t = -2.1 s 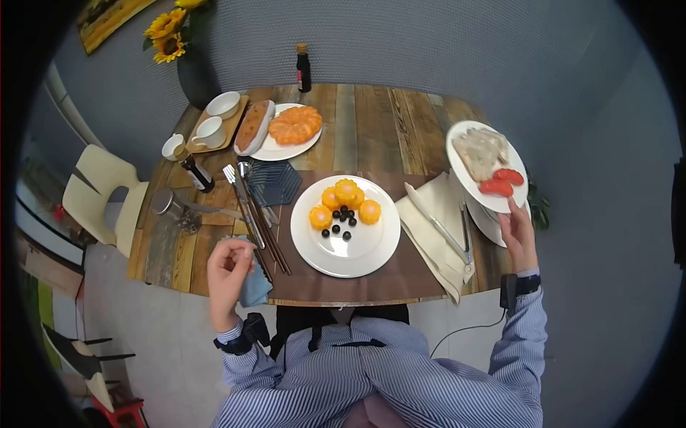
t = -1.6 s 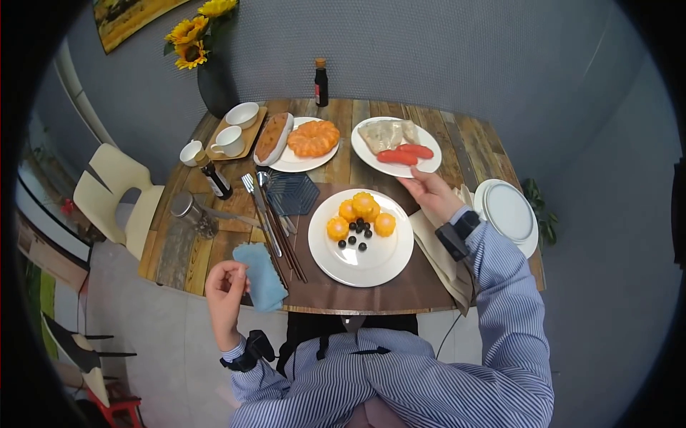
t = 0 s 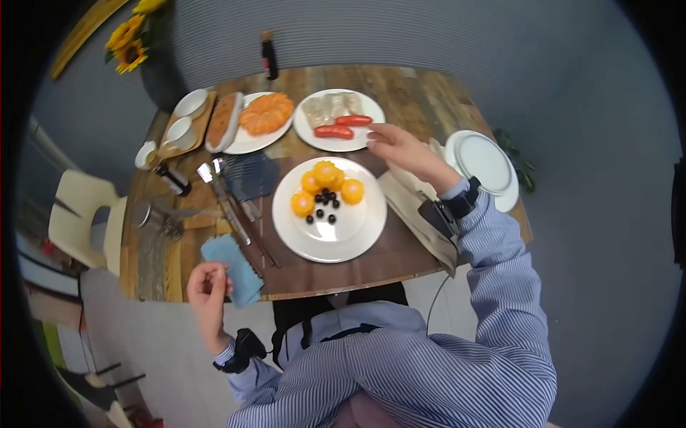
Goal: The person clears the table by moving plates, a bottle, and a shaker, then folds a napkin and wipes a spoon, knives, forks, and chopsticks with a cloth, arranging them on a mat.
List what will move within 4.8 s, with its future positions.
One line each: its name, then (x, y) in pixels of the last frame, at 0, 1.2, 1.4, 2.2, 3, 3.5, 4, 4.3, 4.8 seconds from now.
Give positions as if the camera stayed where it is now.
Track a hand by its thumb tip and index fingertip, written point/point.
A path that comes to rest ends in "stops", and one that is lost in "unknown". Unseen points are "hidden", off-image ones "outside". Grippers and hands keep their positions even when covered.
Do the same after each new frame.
small blue-rimmed plate: (483, 163) (486, 163) (487, 164) (458, 93) (450, 103) (447, 96) (443, 82) (443, 82) (438, 79)
right hand: (376, 142)/(373, 135) (510, 183)/(512, 189) (513, 184)/(512, 191) (465, 112)/(464, 111) (448, 118)/(447, 114) (453, 108)/(449, 112) (451, 90)/(452, 94) stops

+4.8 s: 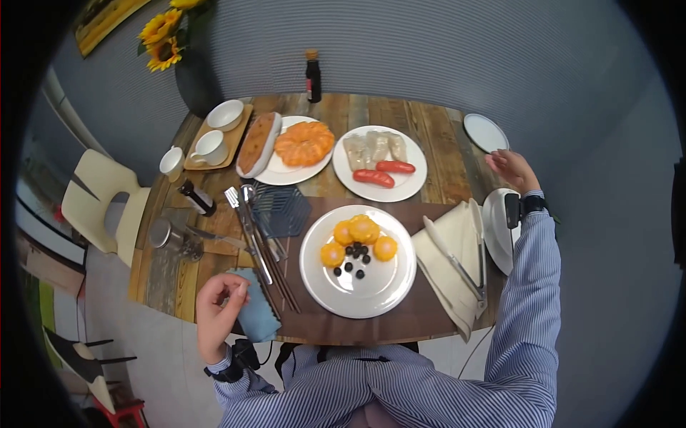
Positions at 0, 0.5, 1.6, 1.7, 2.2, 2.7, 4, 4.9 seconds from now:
dark sauce bottle with red label: (313, 77) (313, 77) (313, 77) (313, 77) (313, 77) (312, 77) (493, 112) (492, 110)
left hand: (243, 286)/(243, 285) (203, 287)/(206, 286) (218, 279)/(218, 280) (216, 278)/(217, 280) (197, 290)/(198, 292) (179, 293)/(180, 296) (233, 270)/(230, 272) (231, 270)/(229, 274)
right hand: (499, 150)/(493, 152) (490, 141)/(485, 143) (491, 132)/(492, 133) (479, 115)/(478, 116) (332, 56)/(338, 49) (301, 59)/(308, 50) (499, 91)/(505, 94) (508, 85)/(521, 85)

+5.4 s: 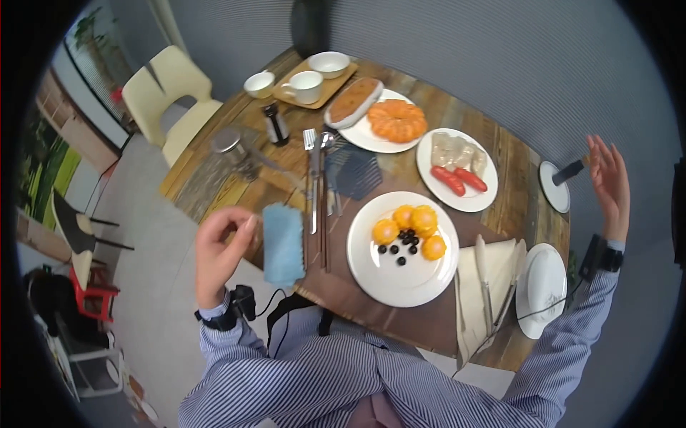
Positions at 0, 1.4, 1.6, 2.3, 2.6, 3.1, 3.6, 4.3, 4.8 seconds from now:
dark sauce bottle with gold cap: (274, 121) (431, 173) (498, 192) (578, 191) (570, 187) (570, 187) (572, 185) stops
glass pepper shaker with steel lid: (236, 151) (236, 151) (236, 151) (236, 151) (236, 155) (230, 156) (235, 155) (470, 189) (573, 173)
left hand: (251, 220)/(253, 220) (456, 190)/(477, 157) (440, 171)/(460, 118) (228, 171)/(206, 142) (236, 177)/(216, 150) (243, 175)/(229, 153) (247, 172)/(239, 159) (453, 234)/(456, 189) (411, 202)/(419, 151)
right hand: (612, 147)/(596, 139) (434, 208)/(453, 185) (511, 201)/(519, 193) (579, 180)/(583, 187) (571, 178)/(578, 182) (568, 177)/(577, 186) (587, 171)/(593, 178) (469, 216)/(501, 149) (570, 166)/(588, 165)

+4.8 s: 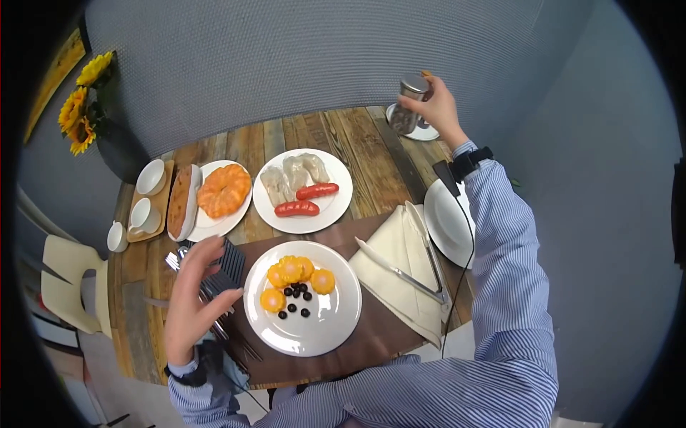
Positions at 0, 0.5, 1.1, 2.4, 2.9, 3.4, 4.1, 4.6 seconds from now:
left hand: (241, 294)/(218, 243) (198, 310)/(180, 281) (198, 311)/(181, 287) (196, 314)/(182, 296) (195, 317)/(182, 299) (192, 330)/(179, 309) (204, 387)/(203, 373) (199, 400)/(177, 374)
right hand: (401, 101)/(422, 83) (403, 101)/(422, 91) (409, 105)/(427, 92) (415, 98)/(430, 89) (423, 90)/(430, 91) (439, 77)/(448, 81) (521, 212)/(500, 199) (487, 284)/(462, 266)

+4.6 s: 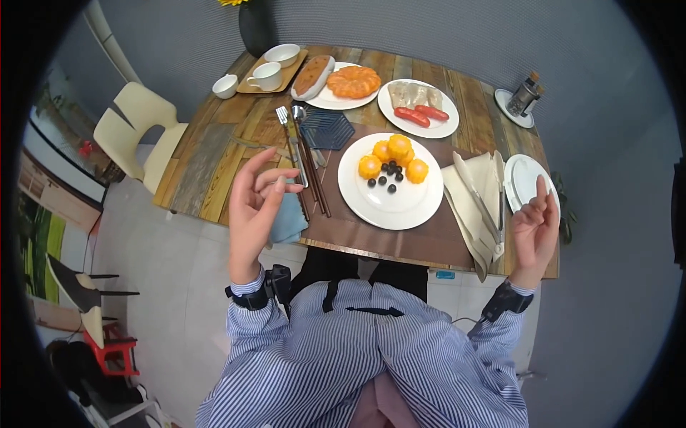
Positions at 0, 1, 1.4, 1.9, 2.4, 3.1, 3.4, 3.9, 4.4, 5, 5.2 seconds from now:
white plate with sausages and dumplings: (418, 108) (418, 108) (418, 108) (418, 108) (418, 108) (418, 108) (419, 109) (433, 109) (463, 95) (467, 89) (466, 90)
light blue cloth: (286, 215) (269, 189) (264, 179) stops
left hand: (283, 180)/(275, 152) (278, 206)/(272, 179) (297, 173)/(296, 146) (329, 165)/(331, 145) (325, 131)/(322, 111) (375, 97)/(375, 102) (386, 99)/(388, 105) (400, 95)/(403, 99) (391, 56)/(398, 61) (275, 86)/(281, 87) (267, 103)/(273, 103)
right hand: (553, 197)/(539, 175) (513, 186)/(508, 182) (510, 181)/(504, 180) (517, 190)/(509, 189) (506, 139)/(491, 136) (460, 116)/(458, 118) (456, 120)/(453, 119) (462, 124)/(462, 120) (484, 115)/(485, 110) (484, 108)/(486, 105) (489, 105)/(489, 105)

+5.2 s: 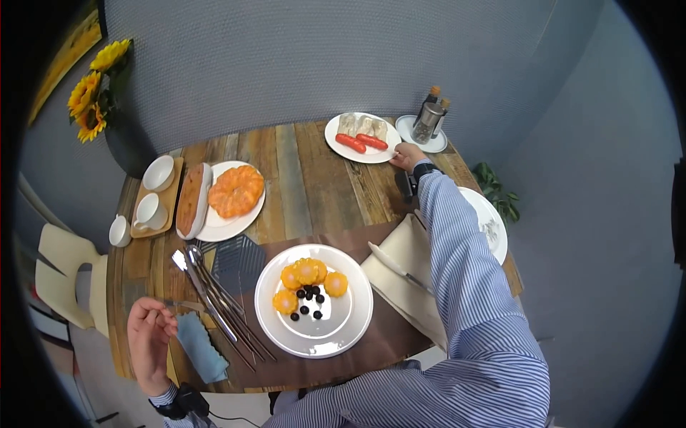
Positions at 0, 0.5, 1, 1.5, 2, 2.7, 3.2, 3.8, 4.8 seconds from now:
white plate with corn and berries: (313, 301) (313, 301) (312, 301) (313, 299) (311, 301) (313, 302) (322, 267) (330, 170) (324, 239)
left hand: (152, 309)/(157, 304) (224, 339)/(230, 316) (261, 352)/(261, 332) (256, 344)/(262, 327) (244, 337)/(255, 323) (239, 338)/(249, 323) (210, 308)/(228, 293) (211, 233)/(216, 228) (273, 286)/(283, 271)
right hand: (393, 146)/(393, 143) (396, 172)/(387, 163) (376, 319)/(369, 301) (381, 299)/(372, 292) (363, 310)/(365, 300) (360, 317)/(350, 298) (379, 293)/(367, 273) (367, 191)/(364, 180) (381, 261)/(373, 240)

